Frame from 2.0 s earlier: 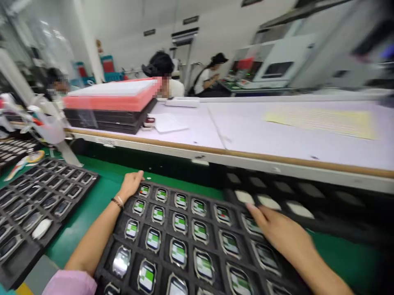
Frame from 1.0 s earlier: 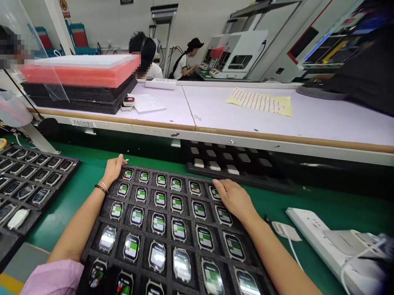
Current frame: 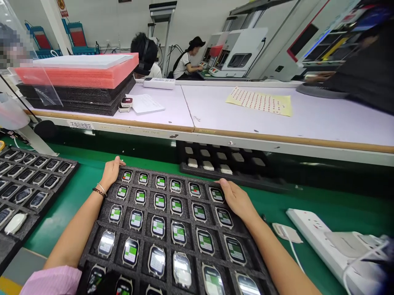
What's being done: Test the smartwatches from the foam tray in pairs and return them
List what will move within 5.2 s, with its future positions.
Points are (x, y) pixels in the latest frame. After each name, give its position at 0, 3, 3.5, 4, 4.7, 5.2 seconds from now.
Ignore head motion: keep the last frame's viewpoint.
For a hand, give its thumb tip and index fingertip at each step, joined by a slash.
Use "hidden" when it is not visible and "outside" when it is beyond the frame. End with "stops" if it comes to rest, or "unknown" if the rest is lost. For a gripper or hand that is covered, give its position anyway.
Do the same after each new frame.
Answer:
silver square smartwatch: (127, 175) (157, 168) (162, 174) (163, 178) stops
silver square smartwatch: (143, 178) hidden (179, 179) (183, 182) stops
left hand: (118, 156)/(125, 166) (158, 174)/(162, 157) (168, 182)/(161, 166) (166, 177)/(160, 170) (167, 179)/(161, 172) (170, 180)/(161, 172)

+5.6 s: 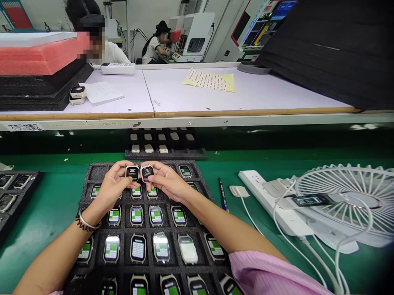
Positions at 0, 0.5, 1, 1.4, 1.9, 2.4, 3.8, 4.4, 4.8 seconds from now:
silver square smartwatch: (132, 173) (128, 170) (122, 167) (116, 163) (122, 168) (122, 165) (94, 5) outside (123, 113)
silver square smartwatch: (147, 173) (179, 205) (258, 263) (168, 161) (172, 165) (164, 165) outside hidden (164, 105)
right hand: (146, 179)/(142, 166) (172, 228)/(167, 184) outside/(217, 216) (175, 162)/(162, 149) (176, 161)/(163, 150) (168, 166)/(159, 155) (165, 34)/outside unknown

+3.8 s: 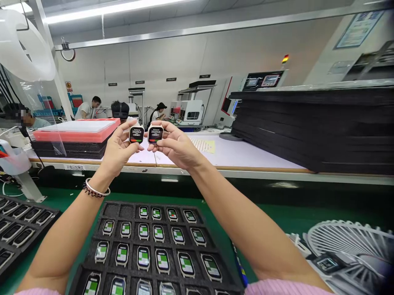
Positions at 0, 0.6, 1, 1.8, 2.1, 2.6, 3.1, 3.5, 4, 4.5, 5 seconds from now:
silver square smartwatch: (137, 134) (139, 136) (142, 165) (143, 205) (144, 207) (144, 208) (144, 208) (144, 208) (142, 178) (145, 132) (145, 140)
silver square smartwatch: (156, 134) (158, 134) (159, 163) (155, 203) (156, 205) (156, 205) (156, 206) (156, 205) (155, 178) (163, 132) (164, 140)
left hand: (143, 145)/(136, 123) (148, 146)/(139, 124) (150, 173)/(142, 153) (145, 206)/(144, 196) (145, 207)/(144, 198) (143, 211)/(144, 199) (144, 212)/(144, 200) (143, 213)/(144, 199) (142, 183)/(142, 169) (153, 142)/(146, 119) (155, 147)/(146, 128)
right hand: (157, 145)/(153, 126) (160, 146)/(154, 125) (160, 173)/(155, 153) (153, 206)/(151, 197) (152, 207)/(152, 199) (154, 212)/(152, 199) (153, 208)/(152, 200) (154, 213)/(152, 199) (157, 172)/(151, 171) (166, 135)/(160, 123) (163, 150)/(159, 130)

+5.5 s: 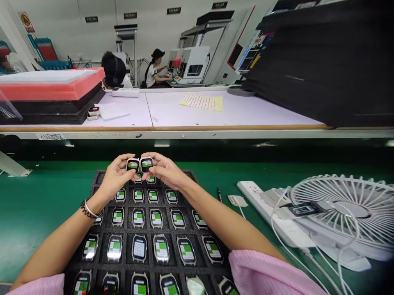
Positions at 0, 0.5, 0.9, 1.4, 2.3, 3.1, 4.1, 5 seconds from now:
silver square smartwatch: (133, 166) (135, 173) (135, 176) (136, 175) (135, 175) (129, 171) (105, 178) (105, 178)
silver square smartwatch: (147, 165) (148, 171) (148, 173) (149, 174) (152, 172) (151, 172) (119, 180) hidden
silver square smartwatch: (139, 179) (139, 179) (139, 179) (139, 179) (139, 179) (139, 179) (139, 179) (133, 172)
silver square smartwatch: (151, 179) (151, 179) (151, 179) (151, 179) (151, 179) (151, 179) (151, 179) (151, 169)
left hand: (139, 170)/(134, 156) (140, 176)/(136, 164) (139, 176)/(135, 168) (138, 178)/(136, 168) (133, 172)/(133, 167) (135, 178)/(130, 164) (116, 182)/(116, 167) (137, 180)/(133, 167)
right hand: (148, 171)/(142, 157) (149, 176)/(144, 164) (147, 175)/(144, 168) (151, 181)/(144, 168) (149, 175)/(148, 166) (149, 175)/(147, 166) (136, 173)/(134, 162) (148, 176)/(149, 164)

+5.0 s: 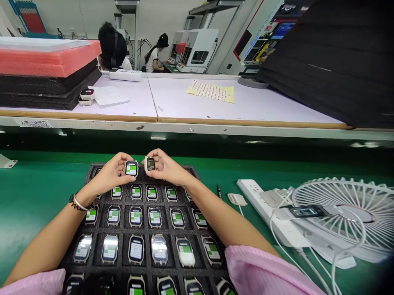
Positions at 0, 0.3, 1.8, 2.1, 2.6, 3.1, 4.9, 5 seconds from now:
silver square smartwatch: (150, 165) (148, 169) (151, 170) (150, 170) (149, 167) (149, 169) hidden (161, 168)
left hand: (136, 178)/(131, 163) (138, 177)/(131, 161) (137, 171)/(136, 166) (139, 172)/(135, 165) (135, 173)/(131, 160) (130, 176)/(130, 164) (130, 172)/(129, 150) (129, 176)/(130, 148)

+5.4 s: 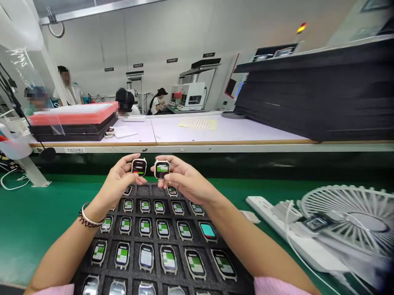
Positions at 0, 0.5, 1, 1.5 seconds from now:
silver square smartwatch: (139, 167) (138, 151) (144, 151) (142, 149)
silver square smartwatch: (162, 169) (162, 153) (167, 149) (166, 145)
left hand: (142, 174)/(140, 155) (141, 156)/(136, 138) (146, 159)/(142, 137) (151, 150)/(142, 132)
right hand: (163, 177)/(157, 159) (159, 156)/(155, 141) (168, 161)/(160, 139) (164, 151)/(159, 132)

